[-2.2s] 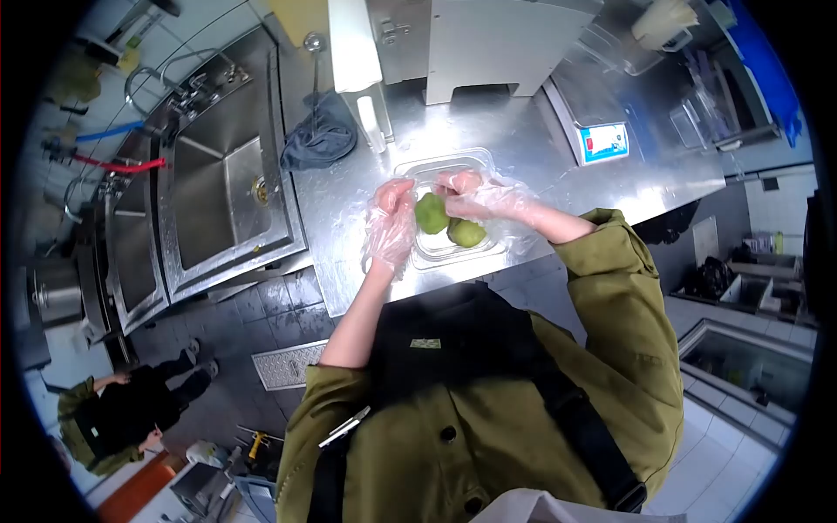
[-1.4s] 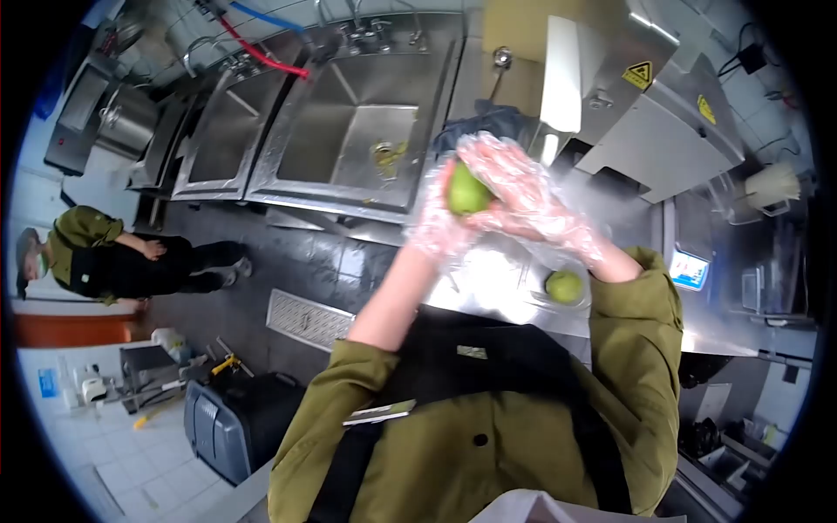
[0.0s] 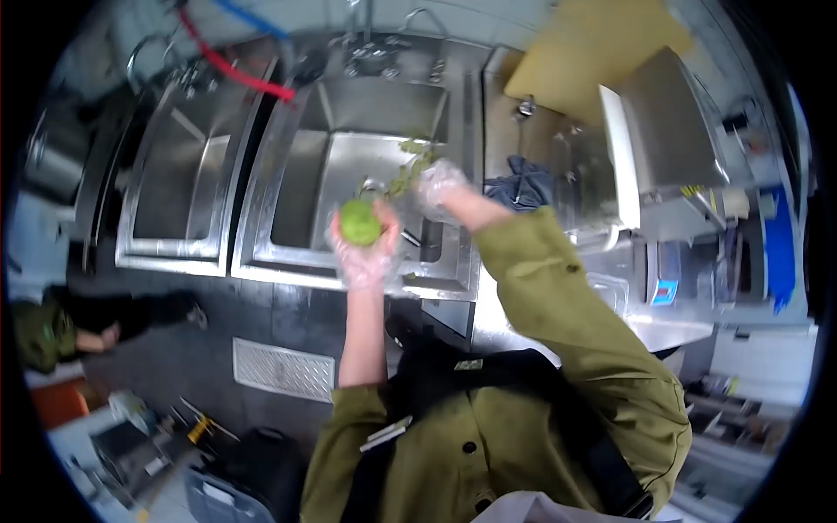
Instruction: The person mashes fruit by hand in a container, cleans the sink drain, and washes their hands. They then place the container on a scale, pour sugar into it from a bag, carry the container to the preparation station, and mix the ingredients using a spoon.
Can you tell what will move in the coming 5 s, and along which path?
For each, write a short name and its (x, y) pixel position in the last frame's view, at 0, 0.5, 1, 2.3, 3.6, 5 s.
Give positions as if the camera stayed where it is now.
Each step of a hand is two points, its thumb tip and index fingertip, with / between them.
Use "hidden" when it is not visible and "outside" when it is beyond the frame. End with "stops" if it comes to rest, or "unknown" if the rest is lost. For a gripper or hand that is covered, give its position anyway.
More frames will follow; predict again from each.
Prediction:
peeled green kiwi fruit: (361, 222) (509, 262) (608, 315) (595, 307) (590, 307) hidden
peeled green kiwi fruit: (597, 334) (597, 334) (597, 334) (584, 326) (578, 333) hidden
clear plastic food container: (604, 295) (604, 295) (604, 295) (599, 317) (599, 322) (601, 313)
left hand: (332, 215)/(368, 204) (507, 249)/(511, 245) (606, 300)/(604, 293) (588, 284)/(591, 279) (585, 291)/(593, 277) (583, 290)/(590, 275)
right hand: (404, 183)/(402, 176) (606, 280)/(591, 272) (628, 331)/(626, 315) (591, 331)/(581, 319) (594, 333)/(585, 325) (596, 334)/(578, 316)

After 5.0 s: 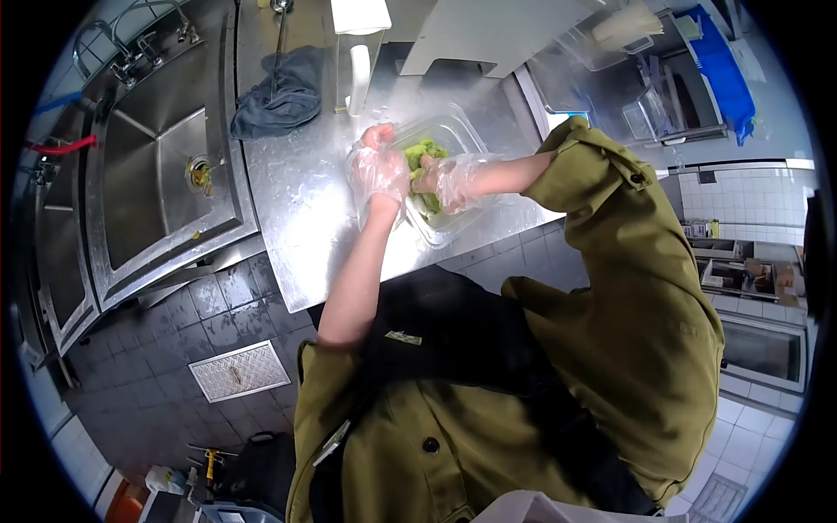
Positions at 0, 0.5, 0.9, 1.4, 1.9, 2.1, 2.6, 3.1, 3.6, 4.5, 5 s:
clear plastic food container: (435, 175) (438, 176) (436, 175) (440, 174) (436, 177) (435, 179) (436, 178) (413, 184) stops
left hand: (387, 156)/(388, 131) (390, 153)/(390, 131) (388, 154)/(390, 130) (388, 151)/(391, 130) (388, 154)/(391, 128) (387, 154)/(391, 128) (386, 154)/(390, 129) (362, 170)/(360, 143) (421, 180)/(408, 157) (403, 182)/(400, 170) (414, 183)/(411, 174)
right hand: (452, 207)/(421, 193) (431, 196)/(422, 186) (426, 196)/(410, 172) (434, 174)/(416, 161) (417, 212)/(414, 210) (419, 201)/(415, 201) (420, 187)/(426, 195) (396, 174)/(402, 190) (409, 164)/(402, 160) (420, 162)/(416, 169) (431, 189)/(420, 174)

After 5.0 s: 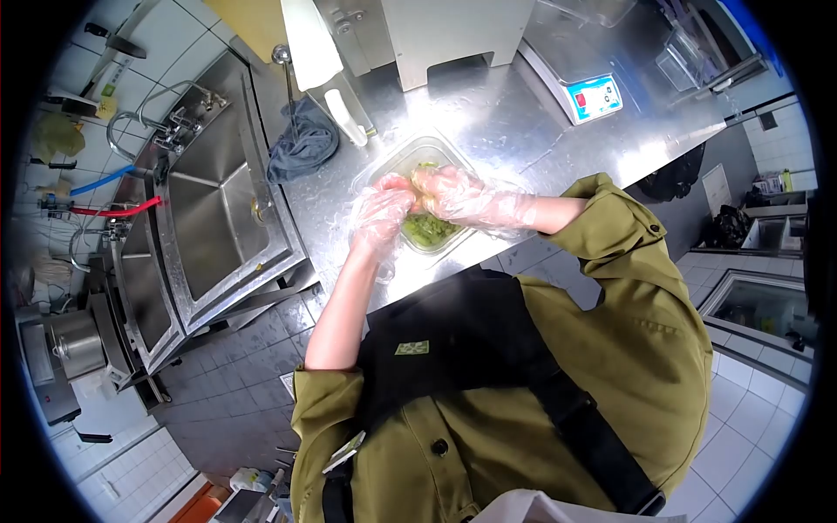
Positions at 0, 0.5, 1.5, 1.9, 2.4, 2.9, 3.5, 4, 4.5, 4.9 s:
yellowish fruit core: (417, 194) (411, 184) (313, 189) hidden hidden hidden hidden hidden hidden hidden
left hand: (412, 198)/(408, 191) (409, 198)/(407, 187) (303, 198)/(306, 191) (257, 207)/(256, 207) (374, 169)/(375, 159) (371, 173)/(374, 157) (370, 173)/(374, 156) (374, 177)/(379, 166) (404, 193)/(404, 192) (391, 182)/(392, 186)
right hand: (425, 202)/(415, 189) (426, 190)/(423, 184) (437, 175)/(435, 171) (441, 198)/(426, 194) (418, 201)/(412, 196) (410, 213)/(406, 207) (423, 193)/(417, 190) (421, 210)/(423, 208) (430, 194)/(427, 194) (419, 192)/(416, 182)

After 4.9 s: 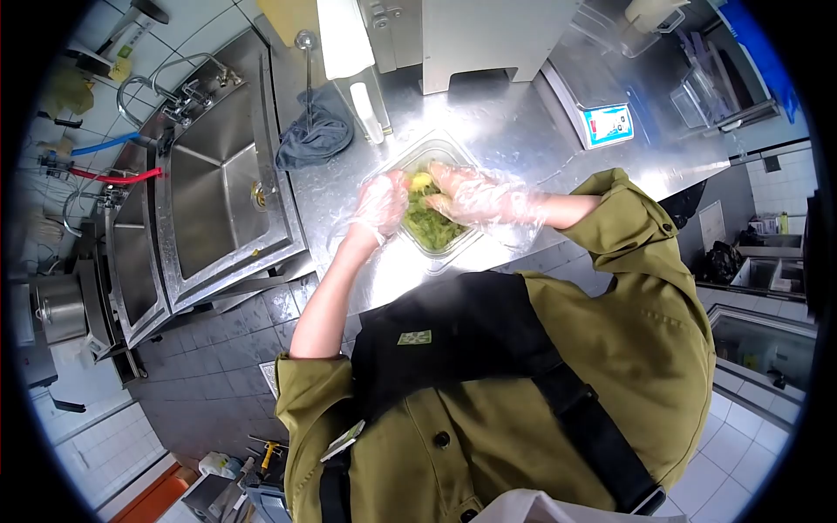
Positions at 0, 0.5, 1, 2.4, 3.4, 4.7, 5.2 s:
yellowish fruit core: (420, 182) (435, 187) (341, 165) (227, 177) stops
left hand: (406, 184)/(406, 188) (427, 192)/(427, 183) (320, 162)/(321, 161) (408, 194)/(410, 187) (388, 169)/(394, 168) (391, 169)/(395, 166) (395, 172)/(397, 167)
right hand: (433, 198)/(431, 187) (440, 175)/(440, 187) (451, 191)/(446, 185) (439, 226)/(442, 222) (430, 210)/(427, 201) (442, 230)/(434, 225) (456, 213)/(459, 205)

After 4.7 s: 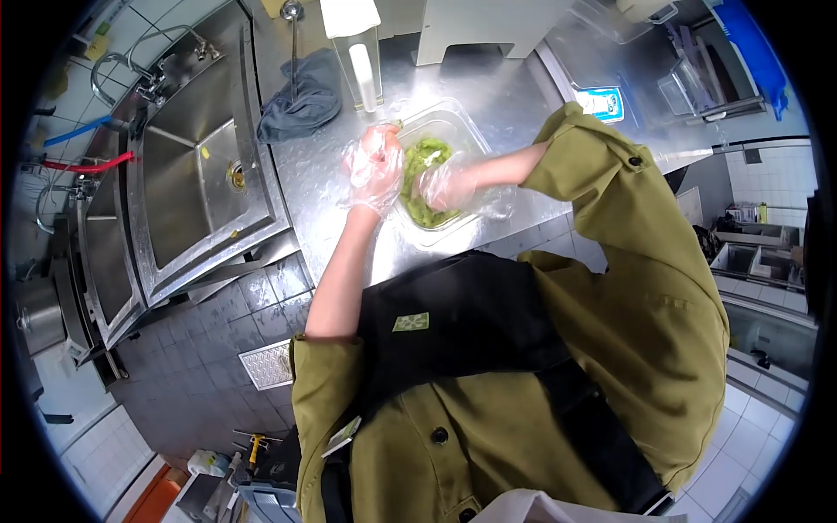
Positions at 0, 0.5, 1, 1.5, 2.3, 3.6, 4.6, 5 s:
left hand: (390, 136)/(395, 133) (395, 139)/(398, 134) (394, 139)/(398, 135) (394, 147)/(395, 157) (402, 147)/(400, 155) (390, 139)/(395, 148) (398, 142)/(400, 152) (398, 145)/(400, 152)
right hand: (436, 205)/(426, 199) (454, 186)/(457, 177) (426, 182)/(434, 177) (403, 182)/(398, 179) (425, 174)/(426, 167) (399, 181)/(397, 183) (413, 177)/(411, 180) (444, 186)/(448, 178)

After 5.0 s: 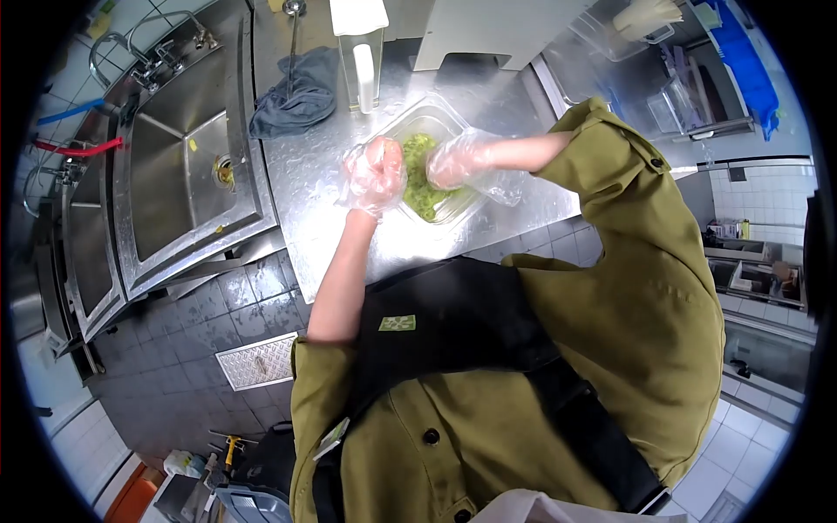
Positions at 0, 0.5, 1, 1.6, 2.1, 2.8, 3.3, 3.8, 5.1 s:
left hand: (394, 148)/(396, 155) (385, 147)/(392, 156) (381, 146)/(387, 153) (370, 145)/(380, 154) (378, 147)/(379, 157) (379, 151)/(383, 159) (377, 152)/(381, 159) (388, 154)/(387, 158) (411, 146)/(407, 147)
right hand: (434, 192)/(439, 184) (399, 175)/(398, 181) (402, 170)/(396, 168) (413, 159)/(419, 160) (396, 172)/(401, 171) (401, 191)/(403, 194) (404, 170)/(405, 166) (404, 139)/(400, 137) (439, 159)/(433, 165)

